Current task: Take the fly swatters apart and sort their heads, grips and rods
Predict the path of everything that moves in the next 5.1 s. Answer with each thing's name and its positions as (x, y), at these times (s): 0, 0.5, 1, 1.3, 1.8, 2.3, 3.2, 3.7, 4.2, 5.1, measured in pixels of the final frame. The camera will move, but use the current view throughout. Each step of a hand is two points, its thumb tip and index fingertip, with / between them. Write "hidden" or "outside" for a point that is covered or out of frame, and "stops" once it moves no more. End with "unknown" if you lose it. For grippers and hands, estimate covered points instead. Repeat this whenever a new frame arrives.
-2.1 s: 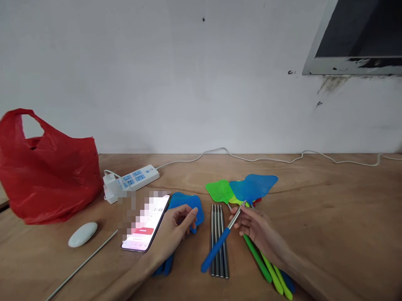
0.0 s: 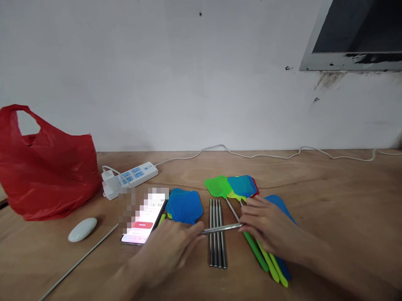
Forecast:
blue fly swatter: (221, 228) (217, 236) (212, 241) (211, 230) (213, 219) (218, 204) (250, 218) (241, 216) (242, 221) (246, 221)
green fly swatter: (239, 222) (239, 222) (239, 222) (239, 222) (239, 222) (239, 222) (239, 222) (239, 222) (242, 226) (246, 228)
left hand: (199, 234)/(192, 244) (182, 242)/(175, 251) (194, 247)/(187, 255) (195, 236)/(191, 241) (196, 227)/(191, 230) (199, 218)/(197, 221) (203, 218)/(194, 233) (197, 214)/(189, 228) (195, 212)/(187, 226) (184, 205)/(181, 213)
right hand: (242, 223)/(247, 234) (248, 235)/(254, 239) (228, 242)/(230, 251) (233, 225)/(228, 213) (247, 197)/(247, 188) (260, 173)/(251, 173) (236, 192)/(236, 205) (227, 199)/(228, 196) (235, 208)/(229, 198) (241, 205)/(240, 207)

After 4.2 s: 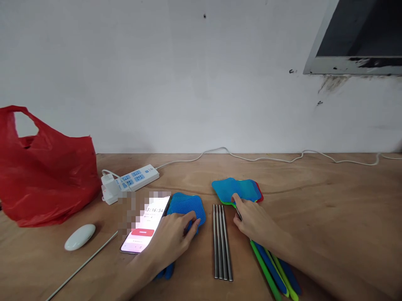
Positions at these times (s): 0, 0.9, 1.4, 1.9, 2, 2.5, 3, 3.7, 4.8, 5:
blue fly swatter: (247, 227) (251, 228) (253, 234) stops
steel telescopic rod: (227, 242) (227, 242) (227, 242) (236, 245) (236, 245) (236, 245) (237, 245) (242, 245) (240, 209) (241, 209)
blue swatter grip: hidden (171, 260) (171, 260) (171, 260) (171, 260) (171, 260) (171, 260) (178, 270) (200, 243) (200, 241)
left hand: (198, 218)/(190, 233) (187, 210)/(184, 218) (177, 208)/(179, 210) (175, 221)/(168, 237) (179, 227)/(172, 243) (179, 218)/(175, 234) (179, 234)/(169, 243) (181, 250)/(172, 256) (201, 243)/(200, 248) (203, 242)/(201, 244)
right hand: (239, 213)/(233, 202) (246, 210)/(244, 212) (230, 240)/(226, 240) (230, 238)/(233, 240) (230, 238)/(233, 240) (231, 238)/(235, 240) (234, 237)/(235, 237) (238, 233)/(230, 224) (252, 194)/(249, 202) (252, 195)/(247, 203)

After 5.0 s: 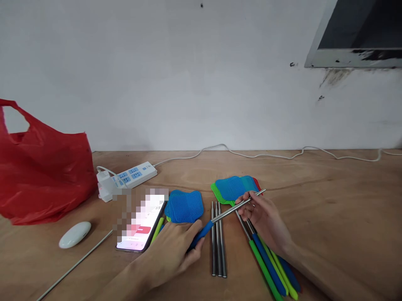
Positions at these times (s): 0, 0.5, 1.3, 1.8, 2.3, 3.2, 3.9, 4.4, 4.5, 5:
steel telescopic rod: (239, 206) (237, 211) (266, 193) (256, 189) (262, 192) (268, 189) (232, 224) (228, 231) (229, 230) (232, 231)
blue swatter grip: (197, 238) (202, 233) (240, 218) (244, 219) (246, 220) (252, 227) (285, 258) (289, 267) (289, 266) (285, 261)
blue mesh swatter head: (187, 207) (187, 207) (188, 207) (194, 214) (191, 213) (193, 214) (193, 210) (193, 208) (192, 206) (190, 204)
left hand: (200, 239)/(198, 242) (205, 234)/(200, 238) (186, 217)/(193, 215) (191, 232)/(199, 219) (193, 232)/(192, 215) (199, 230)/(191, 210) (199, 217)/(190, 200) (200, 218)/(191, 199) (198, 215)/(188, 196) (187, 202)/(182, 183)
right hand: (250, 191)/(245, 199) (242, 201)/(236, 208) (267, 183)/(259, 196) (246, 199)/(241, 210) (250, 201)/(244, 213) (262, 191)/(251, 207) (235, 226)/(222, 231) (233, 239)/(220, 229) (233, 237)/(222, 227) (236, 240)/(226, 229)

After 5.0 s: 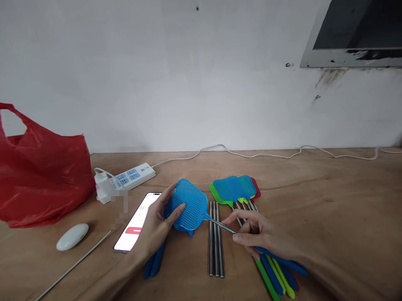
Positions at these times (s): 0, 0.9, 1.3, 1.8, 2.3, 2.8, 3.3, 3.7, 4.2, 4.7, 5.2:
steel telescopic rod: (229, 231) (231, 232) (235, 233) (241, 219) (235, 211) (227, 213) (221, 217) (222, 224) (219, 231) (218, 225) (218, 230)
blue swatter grip: (281, 260) (279, 263) (279, 266) (278, 261) (211, 245) (193, 230) (188, 229) (187, 237) (187, 239) (184, 241) (180, 242)
blue mesh swatter head: (188, 205) (191, 206) (191, 200) (207, 180) (261, 178) (268, 190) (256, 202) (257, 211) (257, 214) (276, 203) (272, 206)
left hand: (184, 203)/(179, 184) (186, 206)/(180, 185) (176, 195)/(172, 178) (174, 194)/(173, 185) (189, 205)/(189, 212) (203, 228)/(205, 231) (201, 225)/(195, 237) (202, 229)/(197, 243) (203, 237)/(200, 243) (190, 240)/(187, 248) (186, 241)/(181, 249)
right hand: (232, 240)/(224, 229) (228, 240)/(219, 229) (231, 217)/(218, 223) (239, 212)/(225, 214) (239, 201)/(232, 205) (235, 209)/(225, 208) (240, 216)/(233, 208) (239, 221)/(240, 222) (236, 228)/(237, 229) (246, 214)/(247, 223) (252, 220)/(252, 224)

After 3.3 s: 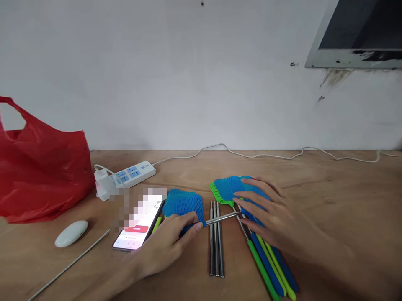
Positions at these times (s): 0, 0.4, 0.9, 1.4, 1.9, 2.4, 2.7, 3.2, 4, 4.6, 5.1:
steel telescopic rod: (223, 217) (223, 224) (220, 231) (219, 224) (219, 230) (219, 233) (220, 236) (217, 231) (233, 229) (252, 217) (250, 219)
blue swatter grip: (188, 228) (188, 236) (188, 239) (184, 240) (181, 242) (178, 243) (185, 244) (180, 241) (203, 255) (276, 259) (275, 263)
blue mesh swatter head: (259, 203) (259, 211) (258, 215) (277, 203) (274, 207) (270, 213) (263, 217) (265, 217) (277, 196) (237, 181) (234, 188)
left hand: (202, 224)/(195, 237) (203, 229)/(197, 243) (204, 237)/(200, 242) (190, 240)/(187, 248) (186, 240)/(182, 248) (194, 243)/(187, 251) (201, 243)/(198, 248) (197, 241)/(193, 249) (218, 245)/(215, 261) (197, 223)/(193, 200) (174, 199)/(176, 202)
right hand: (242, 216)/(234, 208) (240, 221)/(242, 222) (237, 228)/(238, 229) (248, 215)/(248, 223) (254, 220)/(253, 225) (253, 225)/(245, 235) (241, 231)/(235, 234) (258, 200)/(253, 194) (251, 213)/(242, 214) (241, 195)/(246, 205) (242, 205)/(245, 211)

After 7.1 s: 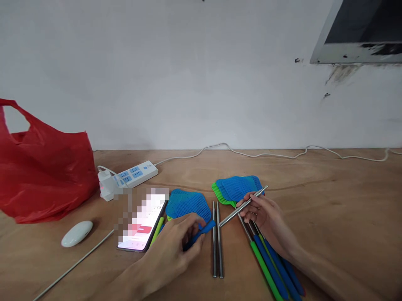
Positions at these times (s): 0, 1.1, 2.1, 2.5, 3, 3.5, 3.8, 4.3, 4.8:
steel telescopic rod: (244, 206) (242, 216) (267, 203) (256, 190) (238, 205) (229, 231) (229, 231) (232, 233) (231, 235)
blue swatter grip: (199, 235) (209, 242) (251, 233) (248, 230) (284, 254) (293, 269) (290, 268) (292, 272) (287, 276)
left hand: (203, 235)/(205, 236) (207, 235)/(210, 237) (197, 229)/(192, 212) (197, 230)/(192, 212) (199, 226)/(191, 207) (197, 220)/(189, 200) (197, 219)/(187, 198) (188, 210)/(183, 188) (188, 212)/(183, 188)
right hand: (250, 195)/(246, 200) (242, 213)/(234, 219) (260, 210)/(253, 216) (249, 207)/(242, 208) (242, 210)/(229, 203) (241, 240)/(223, 229) (240, 239)/(223, 226) (240, 240)/(222, 227) (236, 243)/(220, 229)

